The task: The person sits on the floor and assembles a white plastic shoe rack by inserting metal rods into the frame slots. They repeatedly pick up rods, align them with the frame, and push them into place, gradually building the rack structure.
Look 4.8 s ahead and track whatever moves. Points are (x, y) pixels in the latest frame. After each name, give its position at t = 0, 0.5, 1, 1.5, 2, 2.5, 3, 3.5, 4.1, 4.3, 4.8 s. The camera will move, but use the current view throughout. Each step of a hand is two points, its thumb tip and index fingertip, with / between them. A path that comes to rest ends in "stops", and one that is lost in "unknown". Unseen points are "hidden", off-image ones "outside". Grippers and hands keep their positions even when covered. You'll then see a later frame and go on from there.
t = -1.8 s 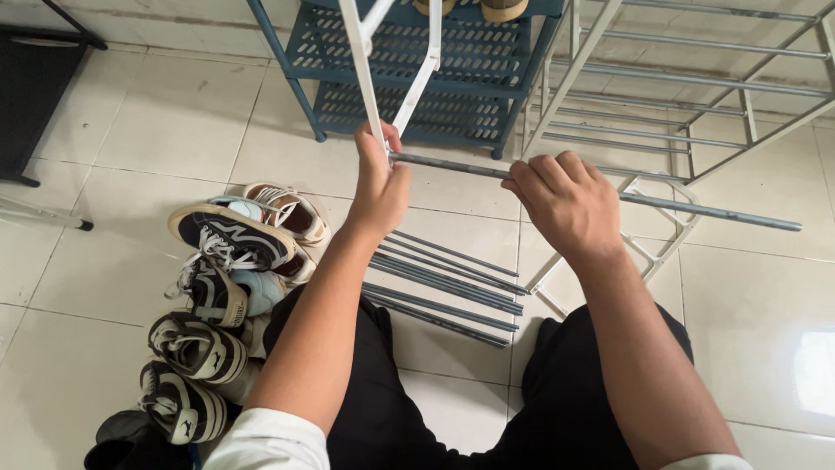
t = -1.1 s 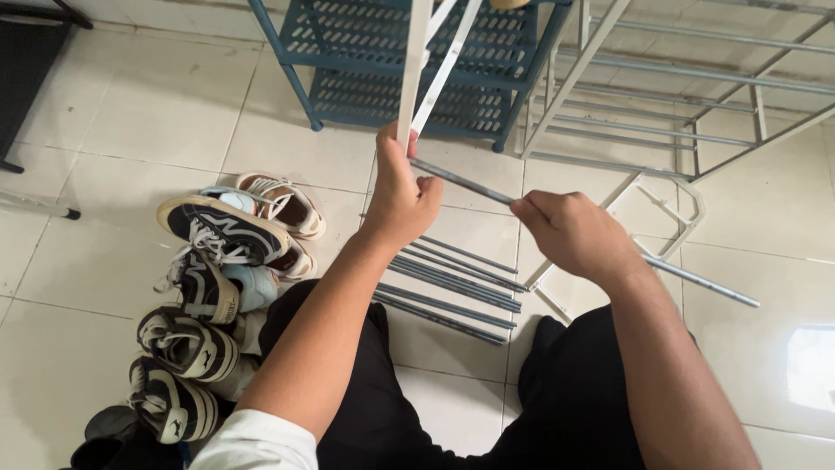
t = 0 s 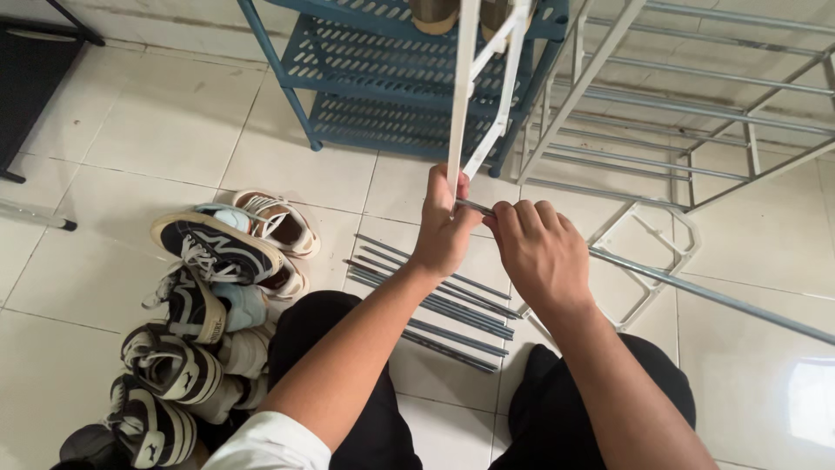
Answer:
white plastic rack side frame: (485, 52) (522, 80) (515, 81) (521, 82) (551, 93) (455, 76) (513, 94) (450, 92) (439, 80) (476, 97) (435, 89)
gray metal rod: (639, 269) (599, 281) (603, 286) (614, 281) (611, 310) (611, 245) (586, 258) (590, 244) (611, 258) (599, 290) (626, 244)
left hand: (475, 207)/(466, 178) (456, 195)/(464, 189) (458, 200)/(469, 179) (464, 196)/(471, 187) (476, 223)/(478, 200) (437, 186)/(447, 176) (461, 199)/(463, 189) (442, 203)/(441, 193) (439, 207)/(438, 194) (447, 218)/(443, 206) (439, 203)/(434, 197)
right hand: (487, 219)/(504, 219) (478, 220)/(492, 239) (471, 217)/(485, 226) (472, 222)/(488, 222) (477, 229)/(478, 245) (467, 212)/(491, 217) (477, 221)/(485, 224) (463, 214)/(480, 226) (453, 222)/(474, 225) (457, 225)/(472, 244) (454, 226)/(472, 221)

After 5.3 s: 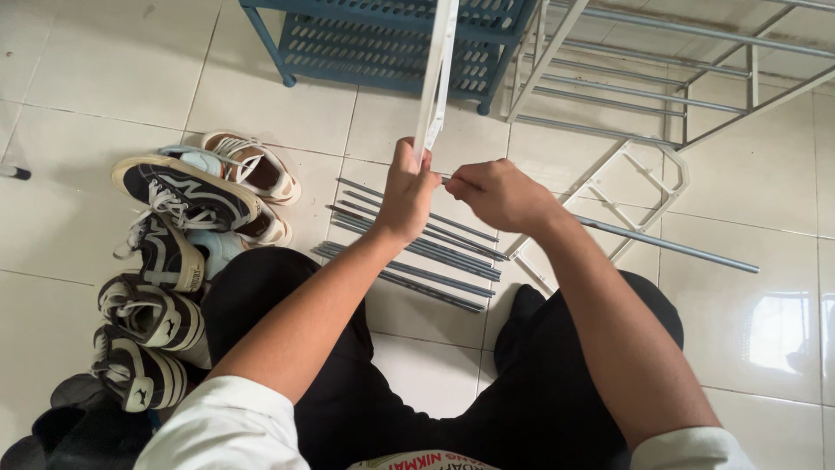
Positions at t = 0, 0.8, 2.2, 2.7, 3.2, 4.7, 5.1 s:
white plastic rack side frame: (442, 33) (352, 33) (257, 73) (263, 83) (321, 97) (209, 170) (212, 158)
gray metal rod: (596, 225) (546, 173) (479, 121) (486, 143) (475, 194) (448, 242) (440, 235)
left hand: (433, 170)/(428, 160) (355, 128)/(360, 118) (288, 109)/(279, 96) (306, 138)/(265, 117) (342, 188)/(332, 169) (363, 254)/(346, 257) (467, 248)/(470, 214)
right hand: (450, 186)/(454, 192) (480, 169)/(516, 178) (580, 122)/(582, 118) (647, 145)/(648, 130) (604, 189)/(601, 192) (535, 246)/(538, 244) (520, 231)/(524, 228)

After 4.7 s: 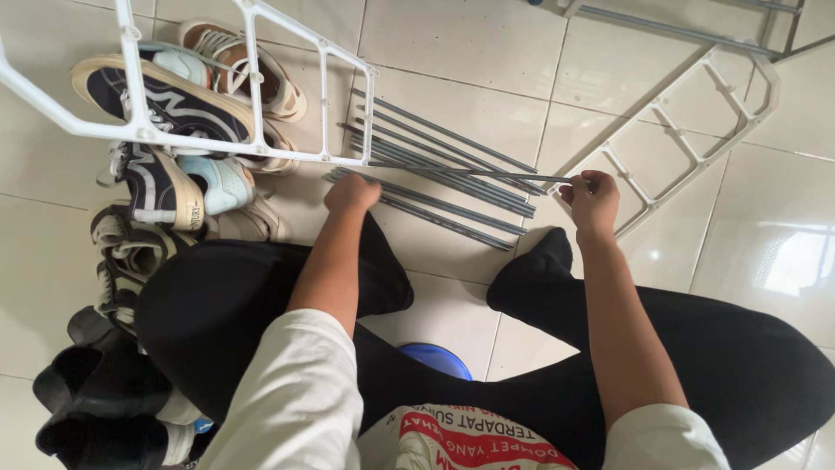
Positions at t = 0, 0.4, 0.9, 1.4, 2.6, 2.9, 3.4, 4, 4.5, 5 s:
white plastic rack side frame: (196, 85) (192, 70) (229, 67) (214, 58) outside outside outside outside outside outside
gray metal rod: (476, 172) (470, 167) (446, 171) (428, 169) (418, 171) (418, 160) (408, 161) (423, 181) (456, 187) (448, 193)
white plastic rack side frame: (668, 133) (668, 133) (668, 133) (659, 125) (645, 76) (726, 28) outside (687, 22) (784, 86) (804, 96)
left hand: (380, 185)/(362, 187) (501, 183)/(508, 143) (527, 185)/(509, 178) (509, 193)/(488, 185) (516, 184)/(488, 184) (522, 173)/(496, 170) (528, 173)/(486, 174) (541, 223)/(504, 203) (559, 205)/(569, 196) (554, 222)/(539, 212)
right hand: (579, 179)/(582, 177) (567, 164)/(571, 160) (561, 180)/(564, 185) (531, 204)/(553, 197) (809, 229)/(776, 219) (834, 203)/(780, 214) (618, 179)/(601, 174) (557, 178)/(548, 177) (650, 167)/(624, 154) (641, 164)/(626, 148)

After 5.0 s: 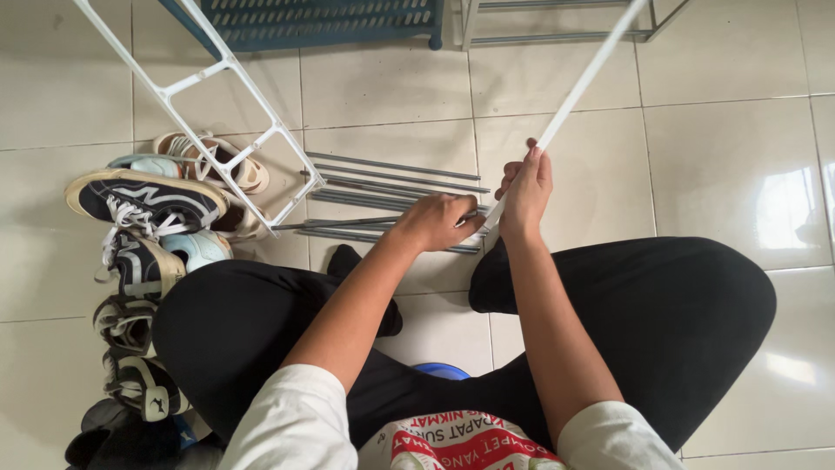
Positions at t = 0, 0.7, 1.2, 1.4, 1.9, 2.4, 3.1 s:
white plastic rack side frame: (196, 78) (215, 74) (195, 80) (200, 78) (201, 98) (223, 113) (228, 129)
white plastic rack side frame: (600, 59) (480, 72) (476, 73) (508, 74) (485, 83) (480, 93) (474, 103)
left hand: (480, 221)/(467, 216) (489, 226)/(483, 219) (484, 202)/(479, 197) (485, 203)/(477, 200) (481, 211)/(475, 205) (485, 210)/(483, 201) (485, 208)/(483, 200)
right hand: (535, 149)/(524, 140) (516, 161)/(492, 165) (493, 171)/(481, 189) (502, 172)/(490, 194) (495, 172)/(481, 190) (505, 169)/(488, 190) (504, 169)/(486, 191)

